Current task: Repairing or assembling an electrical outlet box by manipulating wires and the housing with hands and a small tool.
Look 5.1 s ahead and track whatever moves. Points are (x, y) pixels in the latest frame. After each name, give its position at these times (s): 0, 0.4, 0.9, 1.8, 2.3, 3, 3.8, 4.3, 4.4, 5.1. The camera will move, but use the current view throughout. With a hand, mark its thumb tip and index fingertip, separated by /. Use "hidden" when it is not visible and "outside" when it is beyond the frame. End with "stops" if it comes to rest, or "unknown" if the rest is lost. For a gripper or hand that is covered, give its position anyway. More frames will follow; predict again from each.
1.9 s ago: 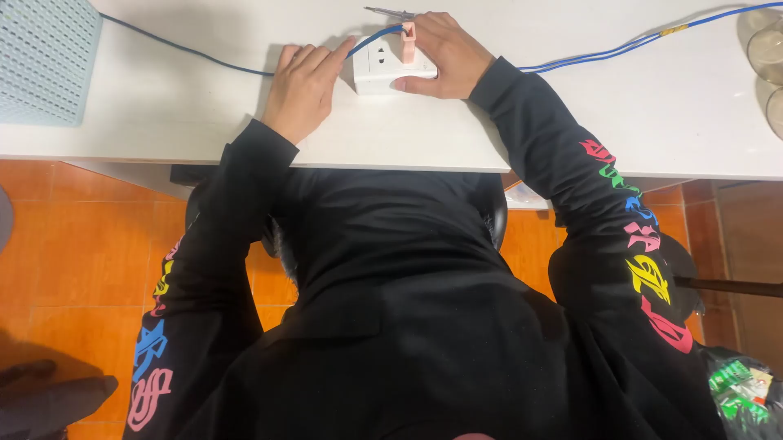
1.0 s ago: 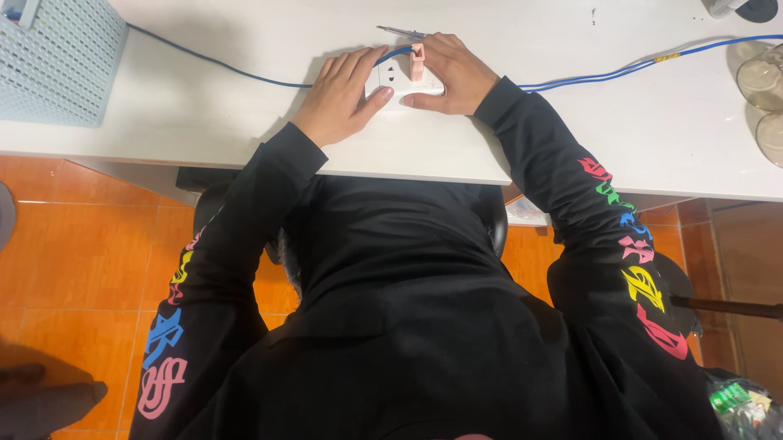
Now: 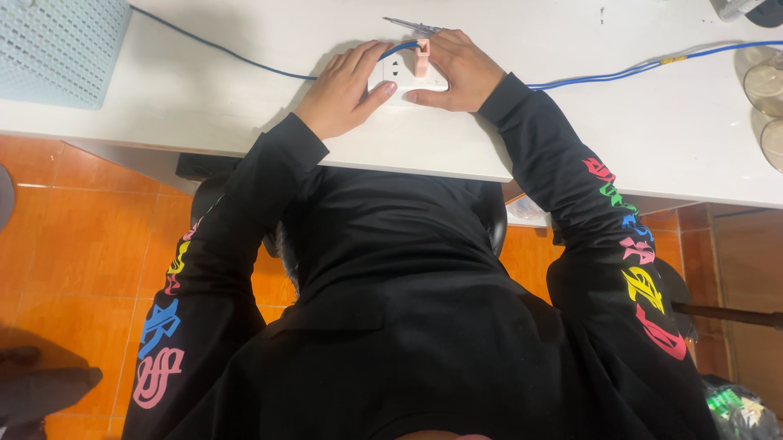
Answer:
left hand: (392, 84)/(392, 46) (394, 85)/(392, 49) (395, 84)/(393, 50) (394, 85)/(393, 49) (394, 86)/(392, 50) (393, 85)/(391, 50) (393, 85)/(392, 51) (382, 96)/(393, 48) stops
right hand: (406, 96)/(414, 65) (407, 97)/(430, 76) stops

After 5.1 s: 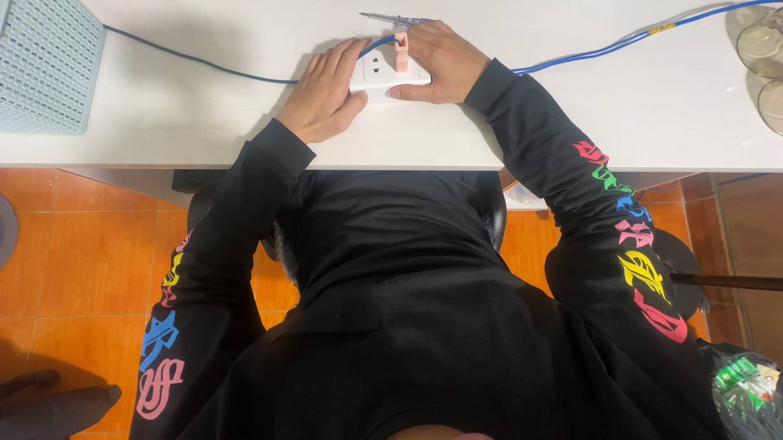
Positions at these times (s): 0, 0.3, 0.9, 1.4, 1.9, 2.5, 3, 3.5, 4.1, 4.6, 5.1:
left hand: (358, 92)/(370, 42) (361, 92)/(370, 42) (366, 92)/(371, 40) (378, 90)/(370, 34) (382, 86)/(376, 33) (385, 92)/(372, 34) (382, 94)/(372, 38) (378, 93)/(368, 39) (380, 94)/(371, 39) (381, 92)/(374, 39) (386, 92)/(377, 44)
right hand: (390, 94)/(410, 70) (390, 93)/(409, 67) (393, 91)/(406, 64) (393, 92)/(387, 41) (399, 85)/(401, 55) (402, 90)/(411, 57) (395, 93)/(394, 53) (402, 91)/(393, 42) (399, 92)/(393, 41) (400, 89)/(396, 43) (396, 89)/(408, 66)

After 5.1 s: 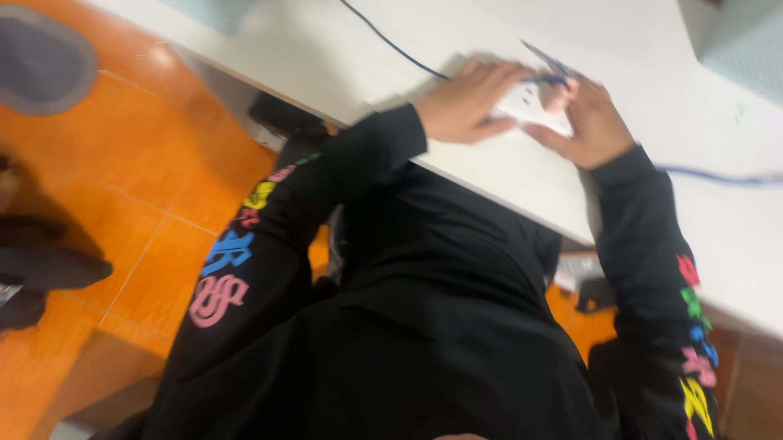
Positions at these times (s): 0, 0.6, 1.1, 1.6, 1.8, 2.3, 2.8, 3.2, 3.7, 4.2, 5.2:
right hand: (527, 123)/(549, 109) (527, 124)/(537, 92) (552, 118)/(578, 51) (605, 124)/(592, 74) (574, 103)/(609, 24) (530, 124)/(555, 112) (529, 127)/(547, 102) (524, 125)/(541, 92) (683, 57)/(678, 40) (527, 128)/(552, 111) (578, 98)/(571, 91)

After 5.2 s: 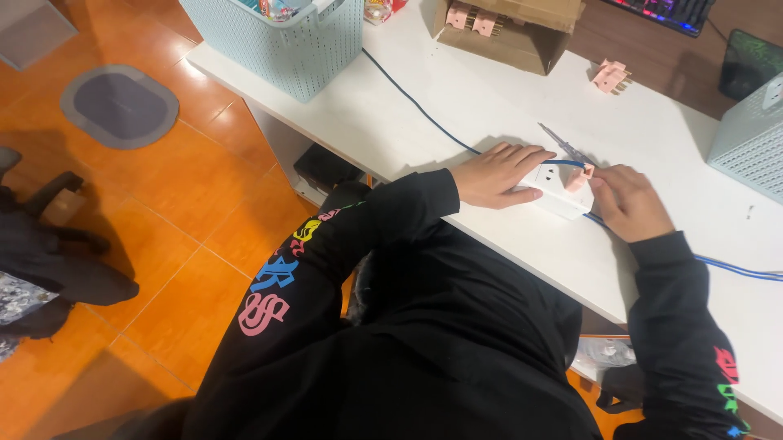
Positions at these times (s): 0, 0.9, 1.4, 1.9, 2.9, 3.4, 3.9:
right hand: (595, 181)/(589, 176) (594, 179)/(587, 185) (717, 133)/(751, 104) (721, 168)/(684, 125) (590, 180)/(582, 162) (669, 158)/(672, 114) (666, 153)/(641, 134)

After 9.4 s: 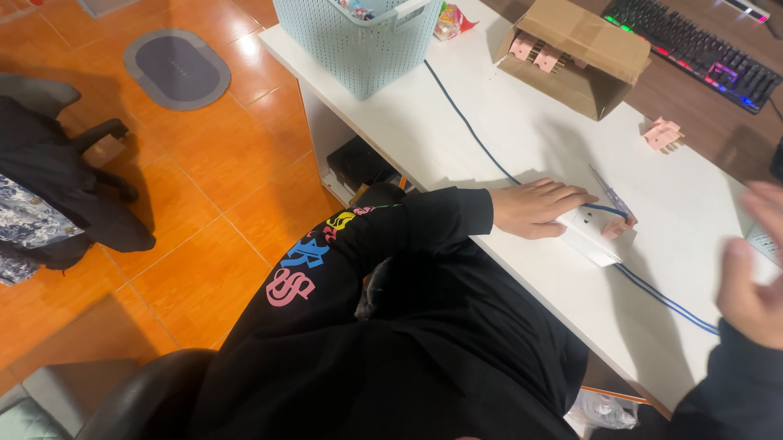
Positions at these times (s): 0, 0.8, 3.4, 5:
left hand: (561, 224)/(593, 201) (557, 225)/(596, 193) (581, 229)/(602, 200) (580, 229)/(603, 198)
right hand: (715, 227)/(727, 193) (624, 214)/(615, 194) (719, 230)/(723, 185) unknown

